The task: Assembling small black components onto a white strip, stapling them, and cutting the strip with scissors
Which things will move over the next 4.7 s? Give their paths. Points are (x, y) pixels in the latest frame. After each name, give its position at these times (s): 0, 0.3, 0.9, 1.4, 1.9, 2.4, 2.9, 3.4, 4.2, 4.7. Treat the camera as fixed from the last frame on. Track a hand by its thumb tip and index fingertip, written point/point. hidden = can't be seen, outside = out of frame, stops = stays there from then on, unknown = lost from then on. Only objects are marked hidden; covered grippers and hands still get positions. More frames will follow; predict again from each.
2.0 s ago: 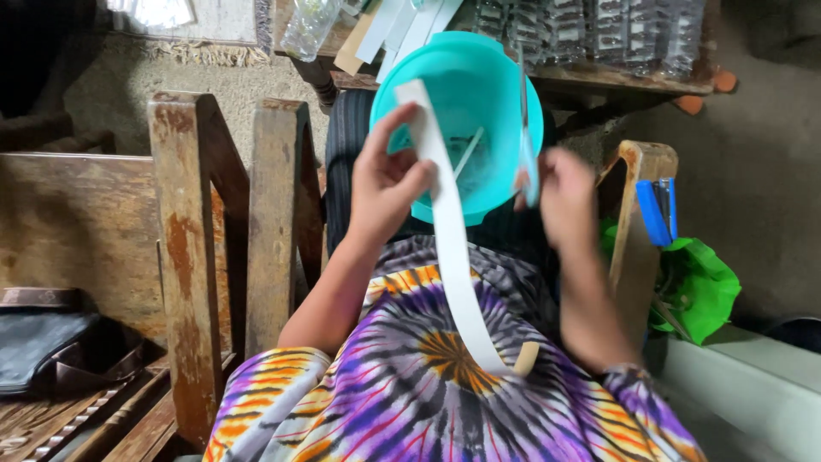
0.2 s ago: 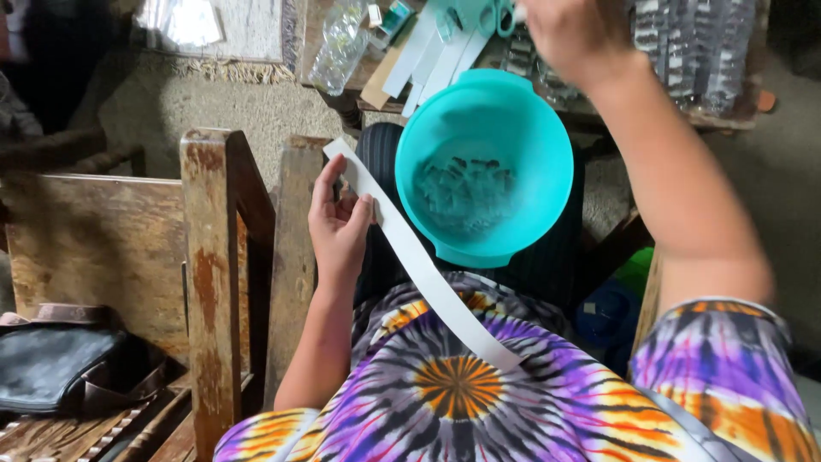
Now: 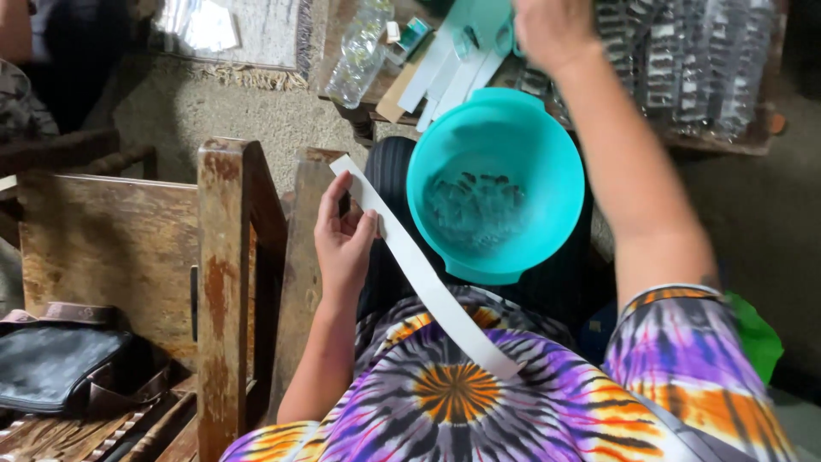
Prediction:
long white cardboard strip: (418, 272) (425, 249) (417, 267) (410, 279) (391, 195) (528, 240) (426, 192) (469, 170) (468, 186) (465, 200)
small clear packet of black pieces with cardboard tab: (466, 40) (466, 40) (460, 33) (518, 166) (573, 267) (550, 309) (493, 294) (499, 289) (528, 264) (522, 267)
left hand: (370, 209)/(347, 175) (366, 201)/(345, 168) (366, 201)/(349, 169) (341, 191)/(314, 170) (362, 168)/(290, 141) (527, 293)/(529, 303) (483, 257)/(487, 245) (487, 258)/(480, 224) (473, 261)/(474, 239) (466, 277)/(462, 251)

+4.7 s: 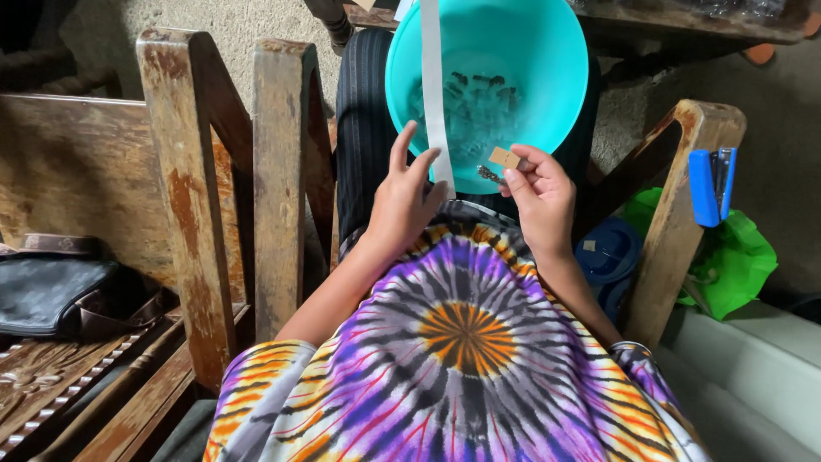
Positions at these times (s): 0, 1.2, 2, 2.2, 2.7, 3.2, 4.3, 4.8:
long white cardboard strip: (432, 87) (429, 86) (429, 86) (429, 86) (429, 86) (430, 96) (426, 101) (429, 104)
small clear packet of black pieces with cardboard tab: (498, 166) (487, 198) (488, 201) (483, 202) (469, 201) (467, 199) (456, 209) (455, 210)
left hand: (440, 184)/(435, 153) (474, 199)/(482, 196) (494, 231)/(477, 208) (485, 227)/(472, 209) (463, 202)/(452, 176) (440, 188)/(423, 182) (440, 183)/(436, 175) (442, 185)/(438, 177)
right hand: (509, 170)/(514, 149) (490, 206)/(487, 178) (480, 219)/(489, 212) (483, 217)/(480, 215) (495, 188)/(474, 183) (481, 183)/(478, 179) (465, 194)/(468, 187) (465, 194)/(470, 190)

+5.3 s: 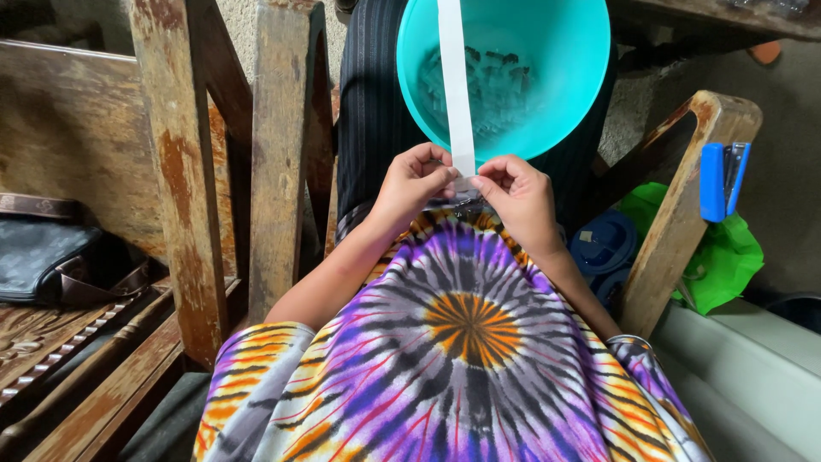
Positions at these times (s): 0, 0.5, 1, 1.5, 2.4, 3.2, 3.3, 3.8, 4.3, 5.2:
blue stapler: (723, 181) (723, 181) (723, 181) (723, 181) (723, 181) (716, 156) (641, 142) (500, 203) (493, 204) (480, 195)
left hand: (457, 172)/(455, 164) (455, 174)/(455, 166) (453, 170)/(454, 166) (453, 168)/(455, 167) (456, 180)/(454, 176) (464, 183)/(457, 189) (465, 185)/(461, 187) (458, 191)/(458, 184) (456, 195)/(457, 189) (471, 204)/(462, 177)
right hand: (473, 177)/(479, 171) (470, 180)/(475, 161) (470, 180)/(477, 152) (469, 179)/(475, 151) (473, 177)/(481, 148) (687, 148)/(723, 138) (636, 152)/(643, 130) (483, 213)/(485, 180) (477, 214)/(482, 190) (461, 206)/(478, 184)

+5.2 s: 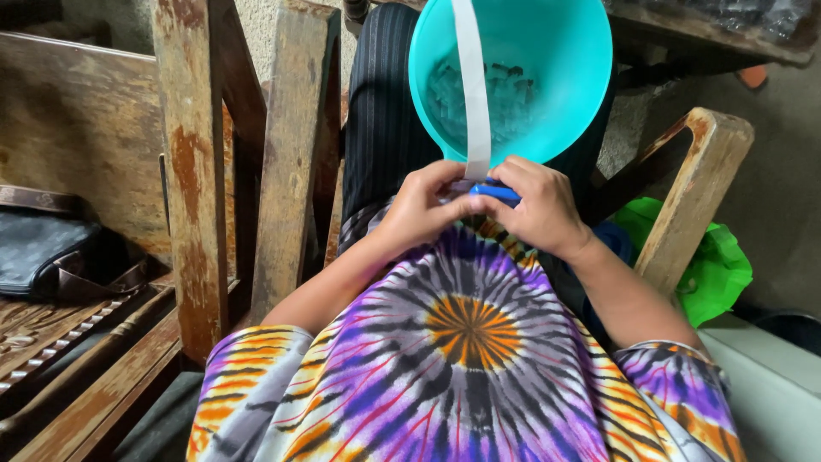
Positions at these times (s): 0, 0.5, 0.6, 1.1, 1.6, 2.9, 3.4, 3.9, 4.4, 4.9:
long white cardboard strip: (472, 80) (458, 77) (459, 77) (460, 73) (462, 73) (457, 68) (459, 56) (467, 52) (498, 30) (498, 30)
blue stapler: (494, 194) (695, 167) (709, 183) (704, 206) stops
small clear packet of black pieces: hidden hidden hidden hidden hidden hidden hidden (522, 95) (540, 118) (549, 126)
left hand: (483, 204)/(475, 178) (464, 167)/(467, 163) (465, 168)/(468, 160) (463, 168)/(459, 148) (459, 174)/(450, 135) (447, 169)/(447, 165) (440, 164)/(437, 159) (441, 161)/(439, 155) (525, 147)/(514, 85) (542, 138)/(539, 69)
right hand: (473, 204)/(490, 184) (662, 157)/(713, 152) (681, 171)/(727, 172) (663, 164)/(704, 161) (483, 188)/(489, 154) (551, 90)/(540, 80) (511, 110)/(512, 76) (534, 96)/(539, 97) (566, 107)/(567, 104) (544, 131)/(550, 142)

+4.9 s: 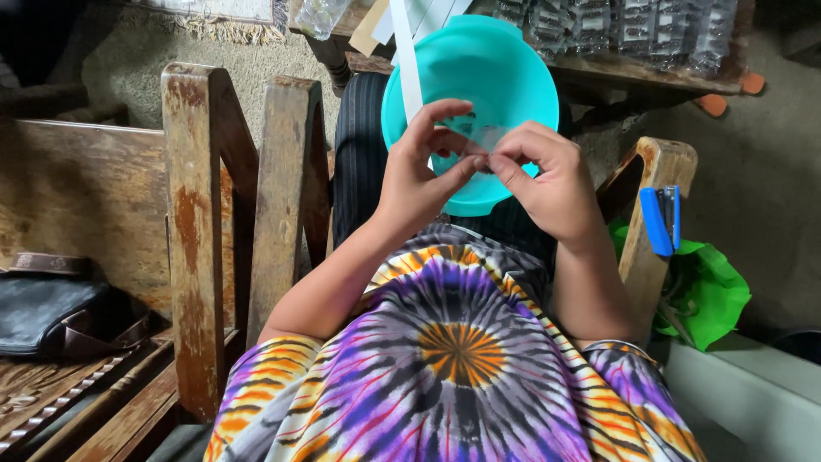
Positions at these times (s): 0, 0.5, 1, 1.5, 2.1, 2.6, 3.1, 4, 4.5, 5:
small clear packet of black pieces: (489, 150) (491, 146) (489, 141) (494, 136) (494, 158) (500, 171) (501, 176) (495, 183) (500, 183) (501, 187)
left hand: (485, 161)/(470, 105) (486, 167)/(475, 97) (485, 161)/(475, 104) (491, 160)/(472, 99) (488, 150)/(468, 120) (491, 157)/(501, 151) (490, 170)/(496, 160) (489, 164)/(489, 155) (490, 167)/(497, 160) (485, 173)/(495, 169)
right hand: (486, 155)/(493, 164) (493, 152)/(498, 164) (489, 156)/(494, 167) (495, 157)/(499, 159) (521, 152)/(551, 159) (520, 166)/(539, 165) (516, 171)/(529, 158) (511, 168)/(516, 164) (518, 164)/(524, 161) (516, 165)/(521, 171)

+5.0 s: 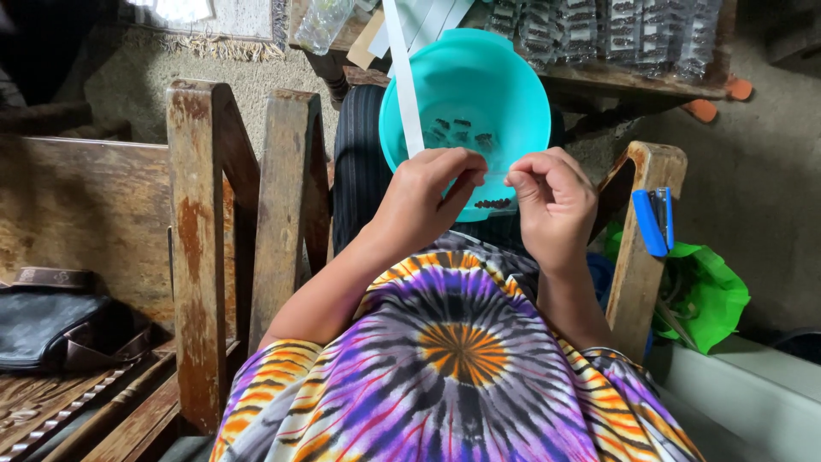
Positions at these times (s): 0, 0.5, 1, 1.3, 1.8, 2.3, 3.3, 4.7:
small clear packet of black pieces: (494, 189) (496, 192) (514, 185) (499, 193) (492, 180) stops
left hand: (478, 175)/(488, 171) (492, 176)/(496, 175) (438, 154)/(447, 152) (498, 174)/(503, 165) (491, 165)/(488, 164) (484, 158)/(483, 162) (477, 164)/(494, 164) (486, 166)/(494, 157)
right hand: (508, 167)/(513, 173) (502, 170)/(505, 174) (533, 163)/(532, 173) (516, 170)/(515, 178) (506, 171)/(508, 160) (526, 165)/(525, 171) (515, 164)/(513, 170) (508, 168)/(506, 160)

